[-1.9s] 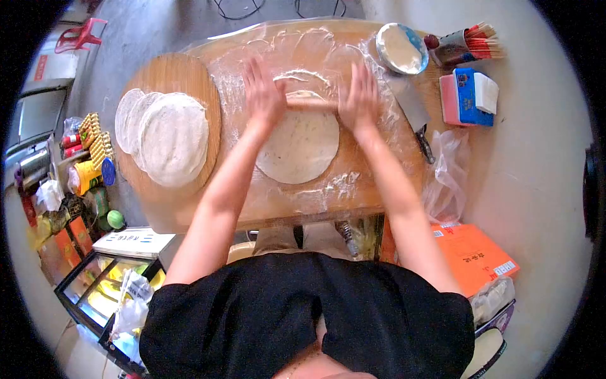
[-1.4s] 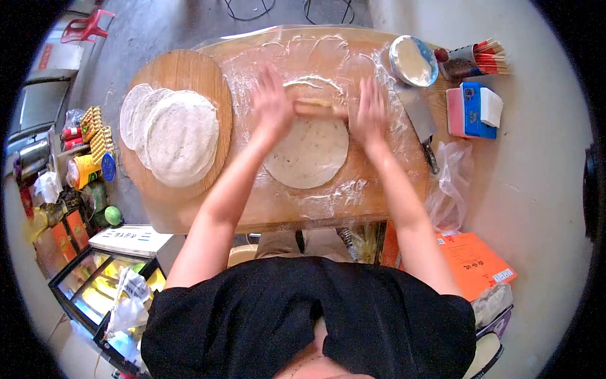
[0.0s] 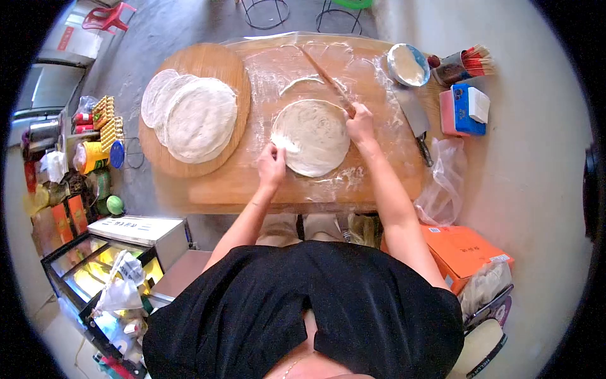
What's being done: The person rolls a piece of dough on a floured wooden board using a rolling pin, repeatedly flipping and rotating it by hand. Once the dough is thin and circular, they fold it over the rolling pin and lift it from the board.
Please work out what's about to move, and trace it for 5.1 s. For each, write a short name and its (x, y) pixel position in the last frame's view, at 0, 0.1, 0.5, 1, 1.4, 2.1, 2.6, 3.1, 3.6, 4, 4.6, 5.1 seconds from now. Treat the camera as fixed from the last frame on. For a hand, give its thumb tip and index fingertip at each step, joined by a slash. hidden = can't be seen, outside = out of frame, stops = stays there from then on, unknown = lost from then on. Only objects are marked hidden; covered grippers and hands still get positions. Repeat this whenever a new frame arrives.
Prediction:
wooden rolling pin: (330, 82) (345, 92) (331, 137) (329, 126) (331, 155) (316, 91) (331, 132) (331, 112) (322, 97) (329, 177) (320, 96) (327, 141)
left hand: (287, 148)/(279, 153) (277, 132)/(273, 136) (318, 133)/(311, 104) (315, 121)/(302, 94) (312, 177)/(305, 144) (288, 155)/(285, 161) (323, 122)/(313, 92) (314, 93)/(296, 70) (301, 74)/(281, 54) (299, 197)/(298, 172) (281, 151)/(273, 155) (317, 128)/(310, 99)
right hand: (343, 109)/(349, 105) (349, 123)/(355, 121) (348, 139)/(354, 121) (346, 116)/(356, 99) (347, 163)/(354, 142) (334, 107)/(335, 104) (353, 131)/(364, 114) (354, 102)/(366, 85) (345, 80)/(357, 62) (342, 182)/(347, 165) (336, 116)/(340, 110) (348, 136)/(358, 118)

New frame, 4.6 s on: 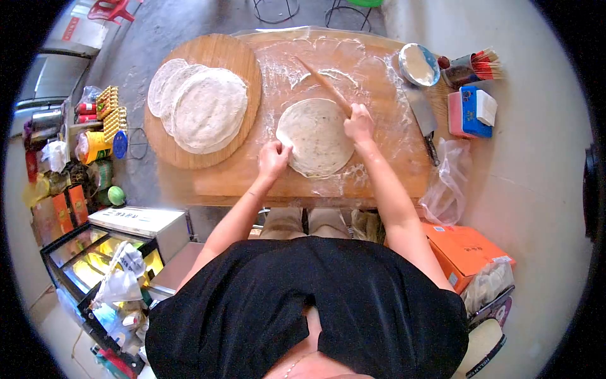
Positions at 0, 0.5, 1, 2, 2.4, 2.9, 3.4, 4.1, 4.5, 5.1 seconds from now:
wooden rolling pin: (331, 91) (337, 136) (336, 109) (341, 108) (328, 165) (322, 85) (334, 137) (337, 98) (324, 89) (337, 139)
round herb-speckled dough sheet: (315, 137) (314, 132) (317, 127) (314, 126) (311, 129) (308, 132) (308, 133) (313, 128) (311, 126) (308, 130)
left hand: (291, 144)/(282, 148) (327, 123)/(322, 94) (320, 88)/(303, 65) (327, 90)/(309, 63) (281, 169)/(280, 155) (283, 142)/(279, 150) (318, 138)/(312, 106) (318, 75)/(297, 53) (302, 68)/(277, 51) (269, 155)/(264, 149)
right hand: (347, 112)/(351, 106) (358, 132)/(368, 115) (360, 93)/(370, 78) (368, 109)/(383, 95) (352, 166)/(355, 164) (341, 103)/(341, 98) (349, 143)/(353, 126) (358, 79)/(371, 63) (340, 67)/(350, 49) (356, 139)/(357, 136)

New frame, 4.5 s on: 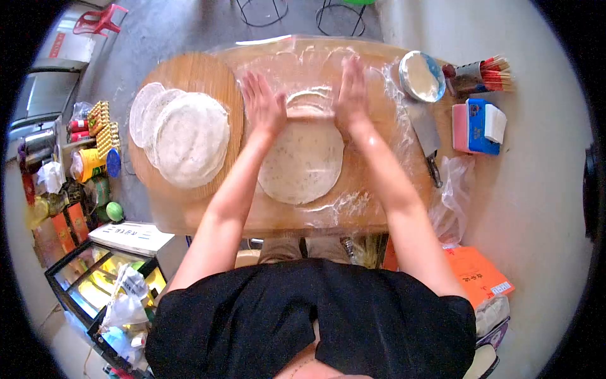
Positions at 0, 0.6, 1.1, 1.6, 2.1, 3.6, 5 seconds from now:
wooden rolling pin: (313, 113) (330, 168) (301, 111) (323, 90) (334, 143) (306, 168) (385, 123)
round herb-speckled dough sheet: (300, 155) (298, 160) (298, 158) (291, 144) (294, 170) stops
left hand: (287, 89)/(258, 70) (257, 189)/(251, 183) (269, 178)/(268, 185) (262, 159)/(261, 157) (261, 189)/(252, 184) (283, 176)/(262, 149) (260, 178)/(249, 175)
right hand: (331, 85)/(342, 63) (351, 168)/(352, 165) (313, 119)/(320, 113) (325, 118)/(331, 111) (340, 173)/(345, 164) (326, 170)/(327, 156) (396, 159)/(400, 144)

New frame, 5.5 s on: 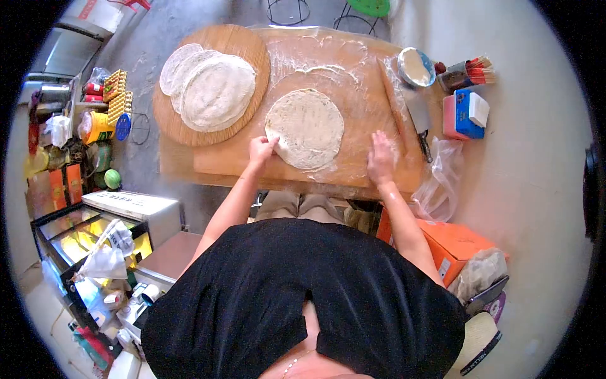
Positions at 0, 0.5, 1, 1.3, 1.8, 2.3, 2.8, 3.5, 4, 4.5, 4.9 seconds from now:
wooden rolling pin: (393, 104) (393, 104) (393, 104) (393, 104) (393, 104) (389, 100) (357, 100) (331, 137) (316, 90) (323, 146) (325, 148)
round herb-speckled dough sheet: (305, 129) (302, 128) (323, 124) (322, 127) (325, 124) (328, 120) (329, 122) (323, 121) (319, 120) (323, 123) (326, 125)
left hand: (279, 136)/(277, 141) (287, 141)/(285, 145) (295, 130)/(288, 132) (293, 129)/(287, 131) (296, 137)/(290, 126) (317, 113)/(312, 93) (345, 102)/(346, 74) (306, 152)/(293, 123) (301, 89)/(281, 65) (303, 149)/(301, 121) (317, 151)/(319, 126)
right hand: (361, 149)/(361, 133) (325, 104)/(333, 102) (353, 121)/(361, 116) (312, 69)/(323, 55) (318, 117)/(324, 95) (372, 120)/(376, 113) (368, 114)/(385, 103) (348, 139)/(346, 126) (320, 72)/(332, 52) (345, 145)/(355, 126) (339, 178)/(345, 167)

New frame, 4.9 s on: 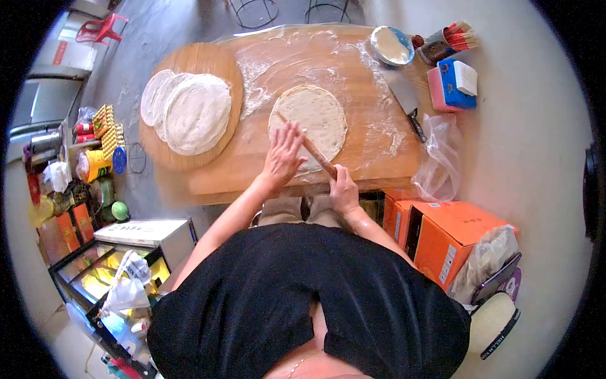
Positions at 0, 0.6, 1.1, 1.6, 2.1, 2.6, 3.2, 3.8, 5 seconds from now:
wooden rolling pin: (312, 149) (303, 145) (270, 166) (285, 174) (291, 171) (284, 106) (288, 138) (304, 150) (326, 112)
round herb-speckled dough sheet: (308, 125) (311, 127) (305, 130) (305, 130) (305, 130) (297, 127) (298, 128) (302, 129) (296, 130)
left hand: (304, 154)/(300, 128) (300, 132)/(305, 105) (260, 171)/(273, 143) (268, 171)/(283, 148) (273, 173)/(282, 151) (265, 112)/(241, 94) (285, 166)/(261, 144) (282, 175)/(275, 149) (273, 147)/(261, 142)
right hand: (331, 176)/(335, 163) (317, 175)/(317, 156) (291, 197)/(285, 177) (304, 200)/(308, 180) (318, 192)/(318, 183) (295, 88)/(300, 67) (305, 131)/(301, 108) (329, 155)/(328, 133) (346, 136)/(349, 130)

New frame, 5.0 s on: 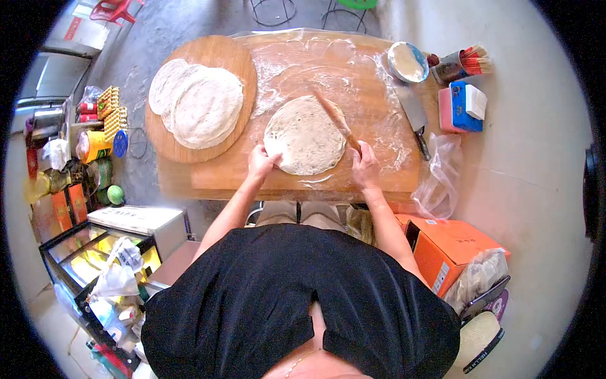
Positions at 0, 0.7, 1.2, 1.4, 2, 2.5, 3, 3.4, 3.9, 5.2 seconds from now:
wooden rolling pin: (337, 121) (326, 136) (331, 183) (333, 161) (317, 134) (328, 138) (348, 126) (397, 113) (322, 121) (331, 118)
round herb-speckled dough sheet: (305, 135) (306, 134) (307, 138) (306, 141) (310, 136) (334, 127) (345, 121) (393, 109) (334, 107) (329, 111)
left hand: (280, 150)/(269, 144) (311, 153)/(298, 126) (301, 203)/(308, 182) (274, 158)/(267, 149) (298, 138)/(291, 143) (323, 183)/(322, 177) (296, 145)/(294, 119) (308, 81)/(294, 63) (284, 155)/(284, 146) (313, 105)/(300, 81)
right hand: (355, 147)/(358, 141) (350, 131)/(355, 112) (357, 184)/(359, 171) (361, 179)/(363, 170) (339, 172)/(339, 154) (344, 161)/(339, 161) (364, 154)/(358, 160) (405, 156)/(398, 157) (342, 150)/(346, 140) (354, 114)/(361, 98)

